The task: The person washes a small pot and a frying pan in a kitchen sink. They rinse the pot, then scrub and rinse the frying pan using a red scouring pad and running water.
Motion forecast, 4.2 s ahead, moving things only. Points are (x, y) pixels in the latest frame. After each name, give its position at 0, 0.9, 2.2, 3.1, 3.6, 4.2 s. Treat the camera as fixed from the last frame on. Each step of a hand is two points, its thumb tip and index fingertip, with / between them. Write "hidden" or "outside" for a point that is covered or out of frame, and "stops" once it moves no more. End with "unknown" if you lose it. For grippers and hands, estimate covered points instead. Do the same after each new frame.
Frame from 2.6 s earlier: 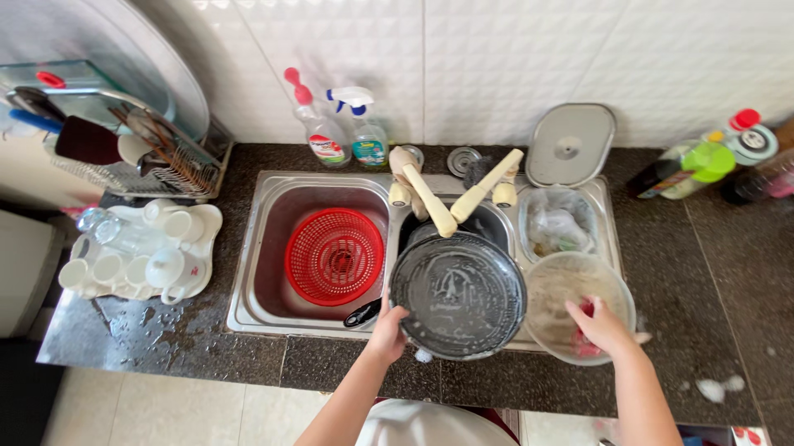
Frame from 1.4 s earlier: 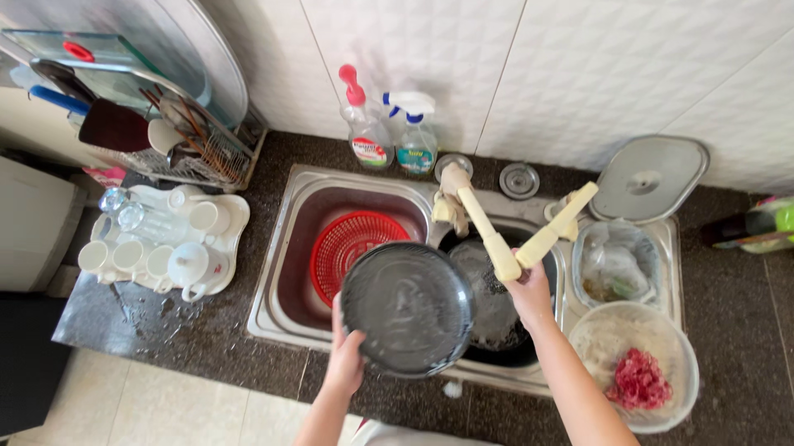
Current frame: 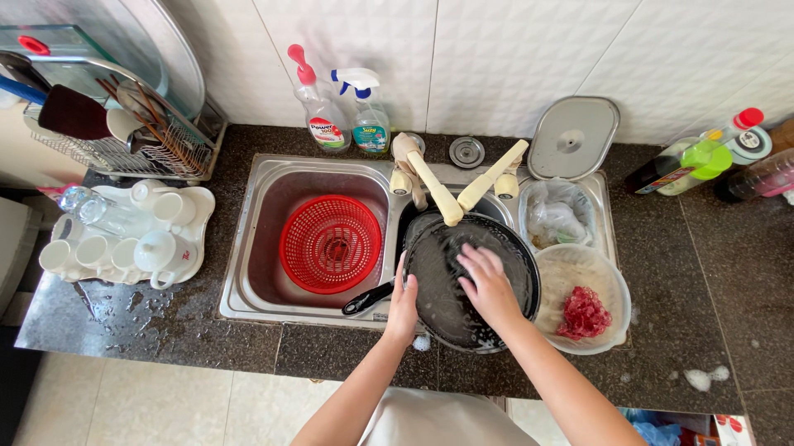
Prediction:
black frying pan: (470, 282) (461, 272) (455, 265) (469, 280) (490, 295) (488, 283)
steel wool scrubber: hidden (457, 248) (459, 259) (457, 230) (471, 249) (488, 271)
left hand: (413, 276)/(409, 254) (407, 269)/(397, 245) (402, 266)/(390, 249) (411, 268)/(405, 245) (429, 276)/(424, 248) (432, 283)/(431, 243)
right hand: (458, 281)/(460, 256) (462, 284)/(447, 268) (465, 293)/(447, 279) (456, 250)/(448, 236) (469, 261)/(458, 247) (500, 279)/(492, 263)

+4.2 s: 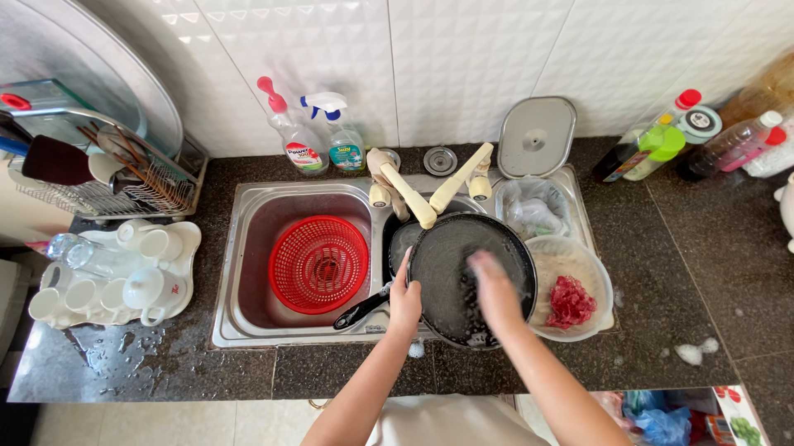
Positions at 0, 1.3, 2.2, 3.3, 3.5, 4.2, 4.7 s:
black frying pan: (471, 280) (496, 287) (487, 273) (496, 304) (499, 302) (475, 277) (479, 279)
steel wool scrubber: (471, 270) (477, 240) (436, 294) (455, 272) (460, 278) (473, 293) (463, 283)
left hand: (418, 285)/(413, 248) (435, 275)/(428, 256) (427, 266)/(420, 246) (436, 293)/(437, 256) (440, 296)/(437, 257) (424, 284)/(416, 244) (426, 284)/(420, 246)
right hand: (484, 276)/(475, 262) (479, 245)/(478, 230) (439, 299)/(431, 286) (473, 285)/(459, 272) (482, 272)/(467, 253) (494, 309)/(476, 294) (477, 293)/(462, 282)

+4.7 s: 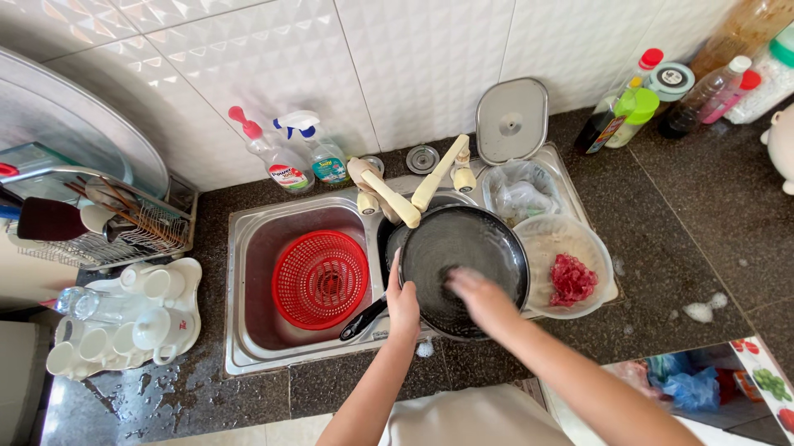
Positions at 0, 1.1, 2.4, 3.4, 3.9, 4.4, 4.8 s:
black frying pan: (464, 271) (468, 271) (418, 274) (425, 251) stops
steel wool scrubber: (450, 278) (424, 294) (436, 282) (456, 277) (424, 248) stops
left hand: (414, 285)/(403, 248) (412, 275)/(402, 249) (381, 280)/(367, 258) (373, 202)/(356, 206) (401, 240)/(401, 235) (420, 233)/(428, 237) (416, 233)/(427, 235)
right hand: (465, 286)/(449, 277) (428, 303)/(414, 287) (435, 282)/(432, 275) (468, 272)/(459, 271) (418, 245)/(422, 241) (436, 246)/(430, 247) (433, 247)/(440, 236)

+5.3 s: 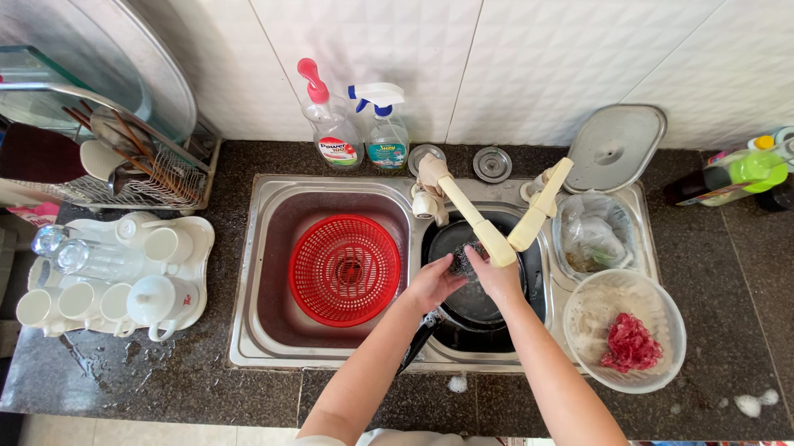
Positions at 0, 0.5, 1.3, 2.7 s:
steel wool scrubber: (463, 261) (441, 250) (371, 279) (483, 269)
left hand: (448, 255)/(459, 258) (429, 249)/(439, 250) (360, 281)/(371, 278) (476, 272)/(479, 265)
right hand: (466, 248)/(476, 246) (475, 231)/(472, 231) (483, 204)/(479, 200) (489, 278)/(496, 259)

